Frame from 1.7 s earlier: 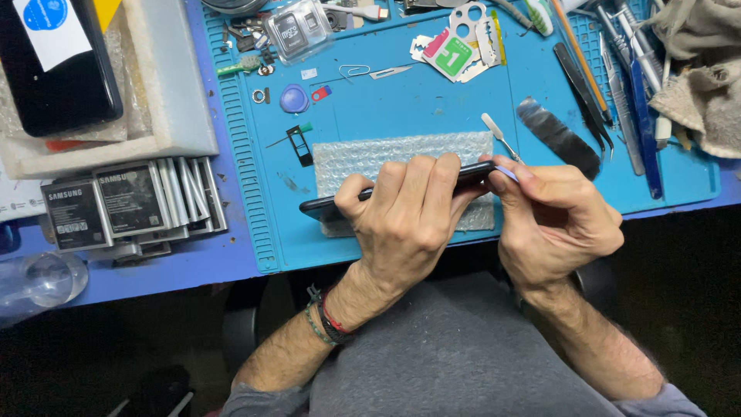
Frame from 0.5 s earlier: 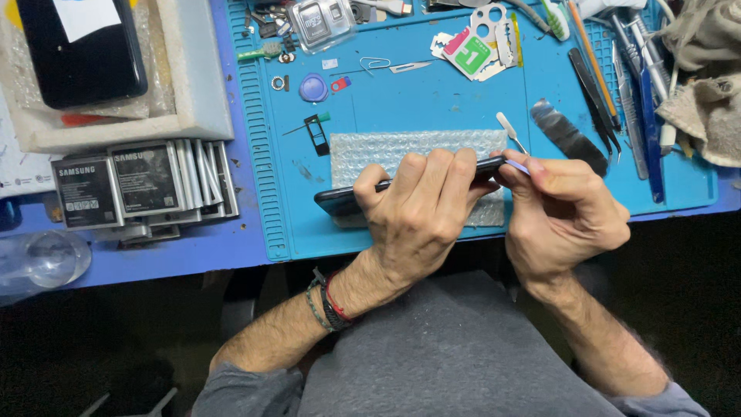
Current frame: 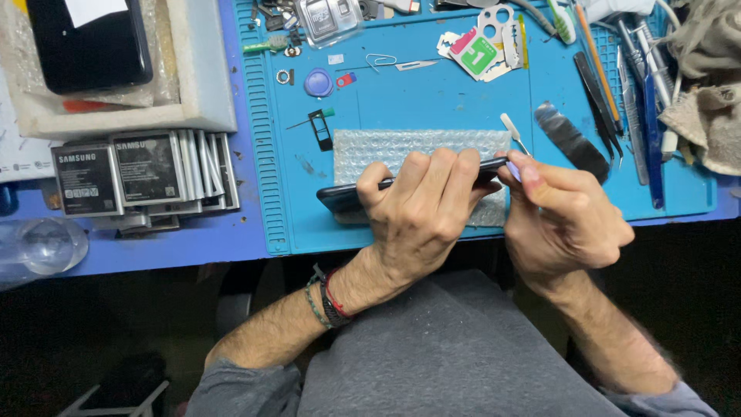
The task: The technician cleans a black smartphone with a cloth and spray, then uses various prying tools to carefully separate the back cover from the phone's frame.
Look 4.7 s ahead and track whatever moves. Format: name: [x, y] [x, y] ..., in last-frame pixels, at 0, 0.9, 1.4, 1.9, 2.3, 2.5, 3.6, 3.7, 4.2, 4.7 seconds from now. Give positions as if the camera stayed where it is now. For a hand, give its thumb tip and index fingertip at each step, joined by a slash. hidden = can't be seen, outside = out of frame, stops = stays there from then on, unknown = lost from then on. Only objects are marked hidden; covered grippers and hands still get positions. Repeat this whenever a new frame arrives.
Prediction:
black smartphone body: [412, 185] [400, 197] [401, 200] [388, 189] [382, 192] [370, 192] [380, 152] [366, 152] [371, 159] [382, 164]
black phone back cover: [412, 182] [400, 192] [401, 195] [387, 181] [381, 185] [369, 186] [380, 137] [367, 138] [372, 147] [383, 157]
purple plastic pry pick: [513, 170] [482, 185] [470, 185] [458, 184] [442, 187] [417, 185] [434, 150] [417, 151] [390, 164] [448, 172]
left hand: [503, 174]/[471, 159] [487, 164]/[479, 153] [472, 197]/[460, 164] [432, 194]/[391, 181] [426, 187]/[376, 189] [417, 182]/[374, 187] [325, 143]/[375, 132] [290, 129]/[355, 138] [323, 136]/[363, 155] [292, 167]/[334, 164]
right hand: [516, 153]/[524, 181] [510, 193]/[486, 182] [501, 210]/[476, 194] [474, 199]/[467, 194] [455, 192]/[450, 194] [426, 191]/[424, 193] [439, 148]/[442, 160] [430, 155]/[428, 162] [406, 175]/[400, 172] [439, 164]/[459, 172]

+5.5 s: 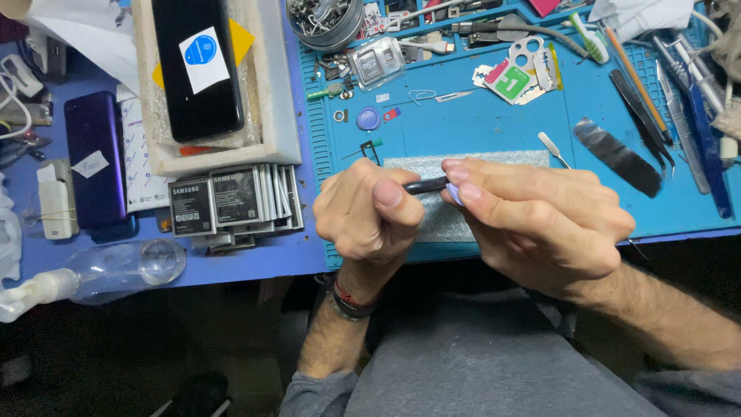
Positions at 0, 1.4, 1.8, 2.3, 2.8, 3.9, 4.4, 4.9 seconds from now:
black smartphone body: [419, 186] [471, 185] [472, 190] [470, 185] [469, 189] [459, 209] [471, 187] [483, 186]
black phone back cover: [419, 184] [471, 178] [472, 185] [470, 179] [469, 186] [459, 205] [470, 181] [483, 185]
purple plastic pry pick: [454, 193] [548, 186] [561, 183] [564, 166] [561, 168] [500, 209] [512, 195] [608, 185]
left hand: [381, 181]/[410, 186] [466, 193]/[450, 159] [483, 170]/[463, 181] [481, 167]/[459, 178] [479, 173]/[461, 185] [448, 237]/[484, 195] [488, 203]/[470, 154] [565, 180]/[550, 164]
right hand: [458, 184]/[465, 191] [534, 173]/[570, 189] [545, 180]/[585, 191] [547, 168]/[592, 183] [542, 157]/[587, 187] [532, 237]/[501, 212] [538, 190]/[521, 196] [605, 181]/[617, 181]

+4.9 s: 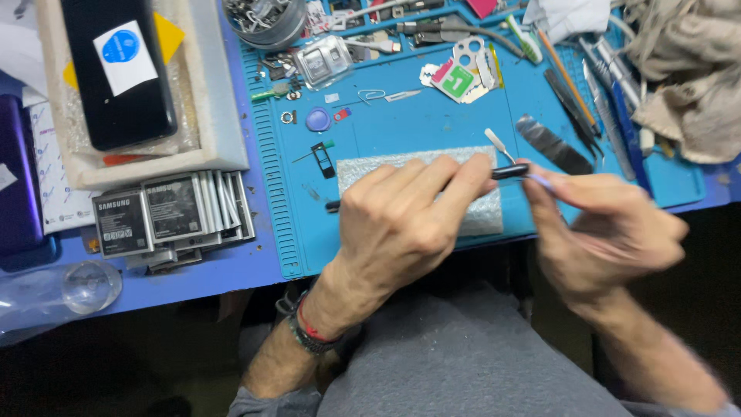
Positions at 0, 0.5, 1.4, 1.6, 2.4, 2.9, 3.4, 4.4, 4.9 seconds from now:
black smartphone body: [426, 189] [421, 190] [437, 208] [438, 212] [440, 217] [428, 215] [426, 216] [441, 141] [422, 144]
black phone back cover: [426, 188] [422, 189] [437, 207] [438, 211] [440, 216] [428, 213] [426, 213] hidden hidden
purple plastic pry pick: [540, 181] [486, 185] [508, 202] [509, 205] [499, 206] [502, 201] [496, 215] [538, 114] [538, 114]
left hand: [496, 179]/[483, 164] [478, 163]/[457, 170] [514, 191]/[477, 182] [520, 191]/[476, 194] [515, 200]/[478, 197] [471, 219]/[421, 212] [455, 222]/[420, 208] [441, 159]/[382, 91] [464, 196]/[374, 97]
right hand: [537, 177]/[547, 177] [488, 175]/[506, 186] [505, 192]/[529, 199] [507, 194]/[527, 202] [525, 215]/[519, 207] [529, 214]/[511, 206] [532, 244]/[505, 209] [467, 187]/[453, 154] [461, 178]/[443, 160]

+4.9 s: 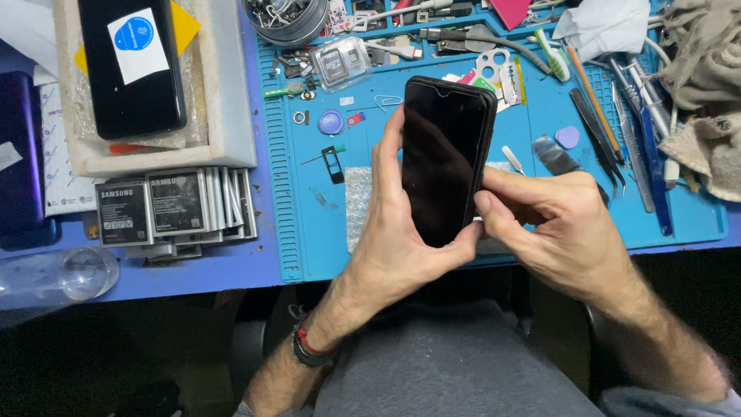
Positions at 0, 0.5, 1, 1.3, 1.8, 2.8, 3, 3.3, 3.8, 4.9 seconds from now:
black smartphone body: [446, 162] [438, 161] [438, 159] [428, 152] [389, 143] [400, 133] [402, 139] [408, 144] [391, 164] [392, 177]
black phone back cover: hidden hidden hidden hidden [398, 136] [417, 126] [419, 131] [418, 137] [393, 150] [394, 164]
left hand: [485, 223]/[401, 109] [477, 223]/[398, 110] [482, 218]/[396, 109] [471, 204]/[383, 108] [433, 171]/[342, 120] [467, 159]/[357, 115] [467, 162]/[375, 111] [454, 171]/[370, 110] [403, 160]/[388, 132] [412, 179]/[400, 158]
right hand: [483, 201]/[465, 180] [486, 190]/[463, 174] [484, 187]/[462, 175] [479, 183]/[464, 142] [467, 224]/[470, 215] [486, 197]/[489, 195] [488, 194]/[492, 193] [496, 200]/[494, 193] [478, 212]/[478, 205] [485, 214]/[488, 206]

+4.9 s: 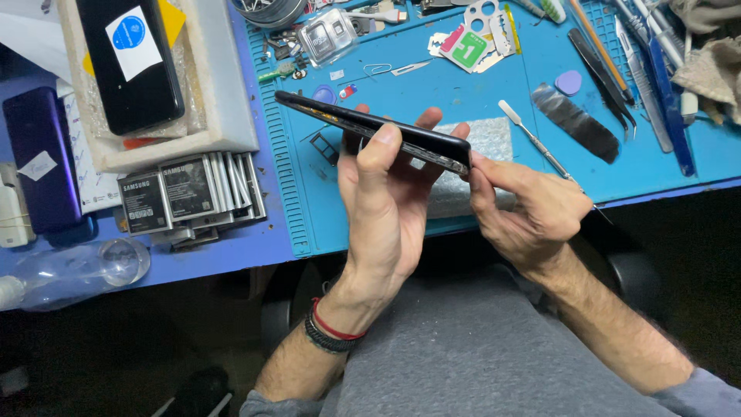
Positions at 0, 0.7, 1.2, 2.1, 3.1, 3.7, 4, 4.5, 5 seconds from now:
black smartphone body: [376, 137] [403, 162] [418, 60] [488, 121] [489, 114] [489, 116] [470, 140] [486, 151] [490, 153]
black phone back cover: [376, 123] [411, 150] [430, 57] [493, 118] [491, 107] [480, 99] [438, 79] [393, 136] [368, 168]
left hand: [389, 131]/[379, 114] [433, 175]/[383, 112] [414, 89]/[379, 39] [417, 216]/[385, 126] [439, 177]/[463, 142] [404, 183]/[421, 145] [392, 185]/[387, 142] [377, 225]/[382, 209] [335, 261]/[343, 241]
right hand: [477, 166]/[480, 157] [506, 139]/[502, 131] [440, 161]/[448, 78] [562, 41]/[481, 78] [500, 46]/[463, 92] [486, 74]/[451, 78] [469, 105]/[436, 82] [486, 123]/[458, 97] [479, 142]/[472, 113]

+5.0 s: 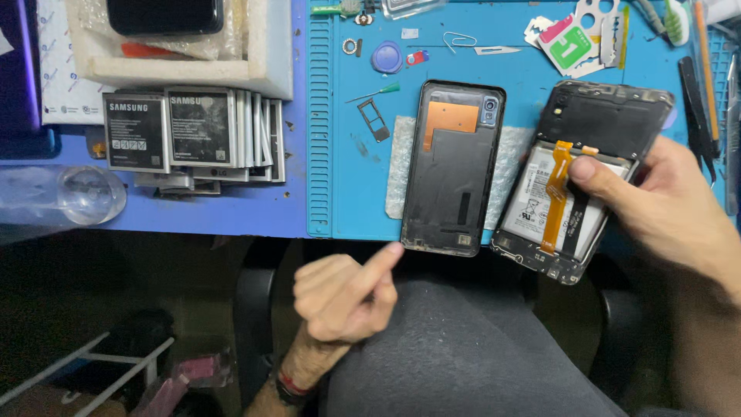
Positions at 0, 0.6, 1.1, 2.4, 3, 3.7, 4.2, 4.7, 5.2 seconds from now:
black smartphone body: [581, 181] [542, 159] [546, 160] [545, 157] [533, 162] [515, 168] [531, 166] [569, 170] [573, 175]
black phone back cover: [453, 168] [453, 168] [458, 167] [399, 145] [381, 141] [389, 130] [396, 129] stops
left hand: [378, 260]/[394, 240] [387, 142]/[365, 122] [379, 123]/[395, 116] [368, 254]/[374, 233] [382, 221]/[378, 213] [409, 186]/[417, 168] [513, 216]/[547, 132] [521, 211]/[563, 105] [516, 217]/[561, 122]
right hand: [572, 165]/[561, 126] [567, 163]/[597, 80] [585, 155]/[600, 84] [571, 155]/[597, 78] [552, 138]/[527, 91] [731, 155]/outside [612, 242]/[599, 224] [624, 250]/[602, 228] [638, 265]/[613, 225]

